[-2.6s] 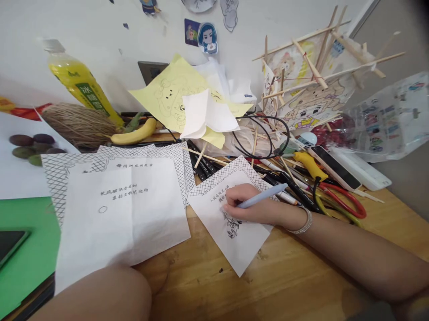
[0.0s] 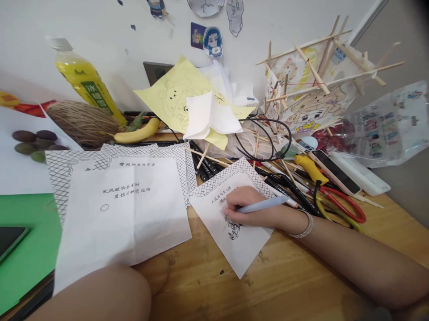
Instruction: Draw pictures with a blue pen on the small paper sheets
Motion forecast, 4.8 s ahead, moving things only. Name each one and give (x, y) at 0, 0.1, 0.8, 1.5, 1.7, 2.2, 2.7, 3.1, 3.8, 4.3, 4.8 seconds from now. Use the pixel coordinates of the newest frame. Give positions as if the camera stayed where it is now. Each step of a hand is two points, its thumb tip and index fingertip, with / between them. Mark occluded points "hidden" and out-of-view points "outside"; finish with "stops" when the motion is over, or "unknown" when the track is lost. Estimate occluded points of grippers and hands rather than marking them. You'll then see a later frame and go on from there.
light blue pen: (260, 205) (261, 206) (248, 194) (237, 185) (236, 185) (241, 186) (234, 190) (231, 194) stops

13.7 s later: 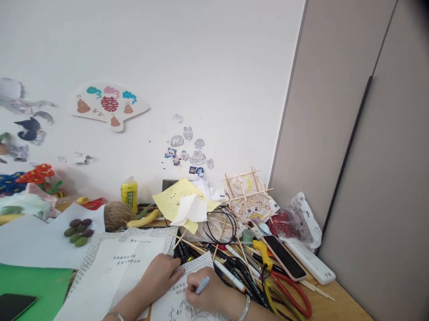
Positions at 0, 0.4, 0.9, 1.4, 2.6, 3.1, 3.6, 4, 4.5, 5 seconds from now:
right hand: (190, 294)/(196, 296) (189, 292)/(193, 295) (192, 289)/(196, 291) stops

